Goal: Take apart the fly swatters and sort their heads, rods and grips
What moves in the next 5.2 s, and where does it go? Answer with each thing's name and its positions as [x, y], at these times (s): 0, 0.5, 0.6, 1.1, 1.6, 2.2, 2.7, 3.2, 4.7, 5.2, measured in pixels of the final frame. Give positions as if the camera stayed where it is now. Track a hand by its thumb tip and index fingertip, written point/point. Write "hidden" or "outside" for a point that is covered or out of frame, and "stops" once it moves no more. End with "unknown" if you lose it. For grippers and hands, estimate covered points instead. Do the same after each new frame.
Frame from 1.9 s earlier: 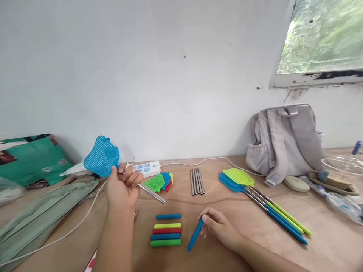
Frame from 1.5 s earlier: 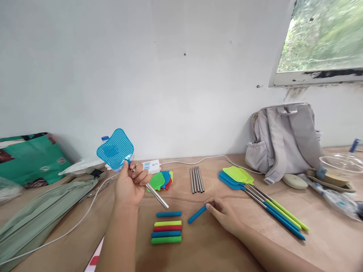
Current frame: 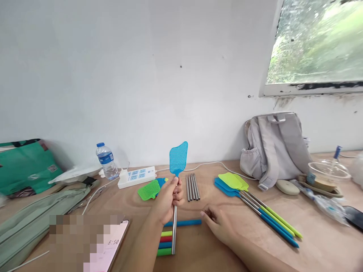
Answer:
blue swatter head: [178, 159] [190, 169] [192, 176] [197, 213] [201, 215] [200, 213] [160, 182] [151, 192] [144, 193] [144, 193]
steel rod: [175, 219] [197, 227] [197, 227] [198, 228] [205, 187] [199, 186] stops
lime swatter head: [233, 181] [233, 181] [233, 181] [233, 181] [233, 181] [233, 181] [233, 181] [233, 181] [185, 182] [115, 162]
steel rod: [254, 199] [254, 199] [254, 199] [254, 199] [254, 199] [254, 199] [254, 199] [254, 199] [203, 219] [154, 207]
lime handle grip: [278, 221] [278, 221] [278, 221] [278, 221] [278, 221] [278, 221] [278, 221] [278, 221] [218, 253] [236, 242]
left hand: [181, 175]/[180, 184] [196, 183]/[197, 193] [197, 184]/[200, 192] [183, 181]/[182, 188] [205, 218]/[189, 209] [192, 210]/[191, 205] [152, 181]/[152, 183] [148, 186]/[147, 189] [195, 191]/[200, 208] [132, 174]/[129, 184]
right hand: [201, 212]/[205, 220] [190, 253]/[201, 259] [189, 251]/[202, 258] [195, 260]/[207, 264] [207, 194]/[211, 203] [203, 189]/[204, 193] [204, 190]/[204, 194] [216, 199]/[216, 202] [210, 227]/[208, 244] [227, 216]/[225, 232]

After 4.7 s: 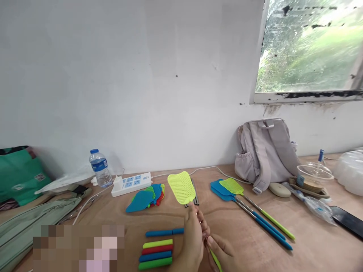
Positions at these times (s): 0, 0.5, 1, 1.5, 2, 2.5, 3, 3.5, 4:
lime swatter head: [182, 187] [112, 169] [143, 156] [171, 162] [170, 168] [163, 167] [161, 173] [179, 171] [190, 176]
steel rod: [200, 225] [152, 213] [150, 221] [162, 217] [184, 231] [185, 217] [185, 227] [193, 218] [195, 236]
lime handle grip: [216, 260] [233, 247] [193, 240] [186, 236] [186, 233] [186, 229] stops
left hand: [192, 196]/[197, 214] [129, 180]/[126, 191] [146, 178]/[145, 191] [170, 184]/[173, 187] [179, 183]/[179, 194] [175, 182]/[177, 185] [173, 183]/[177, 193] [189, 190]/[192, 198] [193, 195]/[198, 207]
right hand: [207, 233]/[206, 251] [224, 221]/[223, 238] [204, 243]/[204, 238] [198, 238]/[196, 237] [179, 245]/[180, 246] [180, 234]/[188, 231] [180, 245]/[190, 242] [192, 230]/[185, 232] [186, 245]/[182, 226]

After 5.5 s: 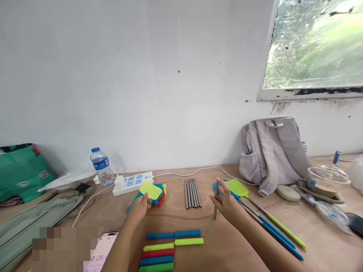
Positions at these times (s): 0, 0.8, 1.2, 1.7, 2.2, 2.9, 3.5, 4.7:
steel rod: [216, 202] [211, 188] [199, 193] stops
lime swatter head: [237, 187] [237, 187] [237, 187] [237, 187] [237, 187] [237, 187] [239, 178] [171, 172]
steel rod: [258, 206] [258, 206] [258, 206] [258, 206] [258, 206] [258, 206] [263, 200] [193, 227]
lime handle grip: [286, 230] [286, 230] [286, 230] [286, 230] [286, 230] [286, 230] [285, 219] outside
left hand: [148, 191]/[150, 203] [159, 201]/[157, 211] [182, 215]/[186, 207] [187, 218]/[190, 208] [187, 218]/[190, 208] [186, 213]/[188, 202] [186, 210]/[188, 202] [185, 190]/[190, 212]
right hand: [214, 194]/[218, 177] [210, 199]/[208, 186] [201, 192]/[198, 186] [201, 195]/[196, 191] [200, 195]/[196, 192] [253, 222]/[248, 221] [270, 208]/[271, 210] [201, 246]/[199, 255]

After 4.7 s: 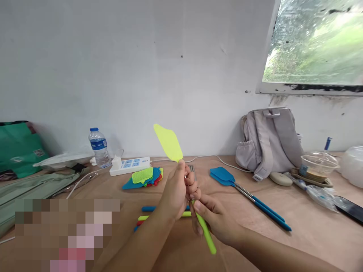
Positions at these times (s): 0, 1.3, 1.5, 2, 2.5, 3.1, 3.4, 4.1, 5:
lime swatter head: [168, 143] [90, 123] [102, 123] [146, 124] [171, 140] [189, 149] [196, 152] [204, 156] [195, 144]
steel rod: [188, 186] [126, 169] [133, 168] [147, 179] [166, 197] [197, 215] [205, 218] [207, 223] [204, 213]
lime handle grip: [206, 231] [186, 219] [184, 218] [184, 219] [183, 219] hidden hidden [184, 217] [184, 217]
left hand: [182, 155]/[186, 176] [109, 139]/[108, 142] [121, 139]/[120, 142] [149, 148]/[156, 147] [174, 155]/[174, 164] [195, 165]/[199, 176] [208, 173]/[208, 184] [211, 178]/[213, 187] [202, 164]/[207, 175]
right hand: [194, 204]/[192, 216] [194, 217]/[194, 214] [194, 221]/[193, 218] [195, 224]/[195, 220] [194, 221]/[195, 220] [199, 238]/[202, 234] [199, 234]/[208, 239] [202, 239]/[213, 242] [203, 225]/[210, 227]

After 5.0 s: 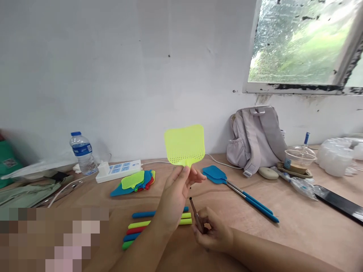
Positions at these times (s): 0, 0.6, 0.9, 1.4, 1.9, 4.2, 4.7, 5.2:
lime swatter head: [185, 145] [172, 131] [180, 139] [187, 137] [190, 140] [133, 179] stops
steel rod: [196, 215] [190, 212] [189, 218] [185, 223] [187, 227] [190, 177] stops
left hand: [190, 165]/[196, 176] [171, 154]/[172, 168] [176, 159]/[177, 171] [175, 158]/[172, 173] [180, 162]/[177, 178] [139, 180]/[138, 181] [138, 191]/[142, 184] [136, 194]/[142, 185]
right hand: [196, 227]/[202, 228] [190, 227]/[196, 227] [192, 231]/[197, 231] [190, 237]/[194, 237] [191, 243]/[194, 238] [197, 185]/[192, 177] [195, 189]/[188, 185] [218, 205]/[209, 207]

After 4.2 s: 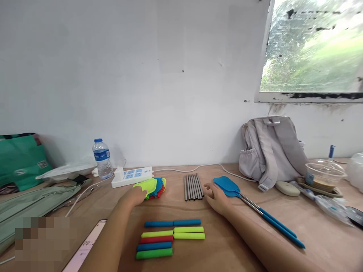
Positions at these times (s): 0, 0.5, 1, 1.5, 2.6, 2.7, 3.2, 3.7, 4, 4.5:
lime swatter head: [146, 186] [146, 187] [148, 188] [154, 188] [151, 191] stops
blue swatter head: [226, 185] [226, 185] [226, 185] [226, 183] [186, 160] [180, 162] [166, 156] [78, 121] [118, 119] [141, 134]
steel rod: [250, 202] [250, 202] [250, 202] [249, 199] [202, 196] [200, 197] [197, 199] [111, 184] [126, 185] [125, 198]
blue handle grip: [277, 222] [277, 222] [277, 222] [266, 210] [217, 235] [219, 236] [222, 247] [202, 251] [192, 245] [191, 242]
left hand: [151, 187]/[150, 188] [150, 198]/[153, 191] [149, 201]/[153, 192] [151, 197]/[153, 190] [194, 183]/[194, 185] [194, 182]/[197, 187] [178, 171]/[183, 183] [101, 151]/[105, 152] [127, 153]/[131, 157] [140, 161]/[144, 162]
right hand: [208, 195]/[203, 187] [207, 200]/[199, 195] [232, 220]/[223, 221] [259, 207]/[255, 206] [197, 205]/[204, 210] [197, 207]/[206, 211] [202, 214]/[199, 228] [202, 242]/[196, 242] [199, 249]/[199, 245] [201, 246]/[199, 250]

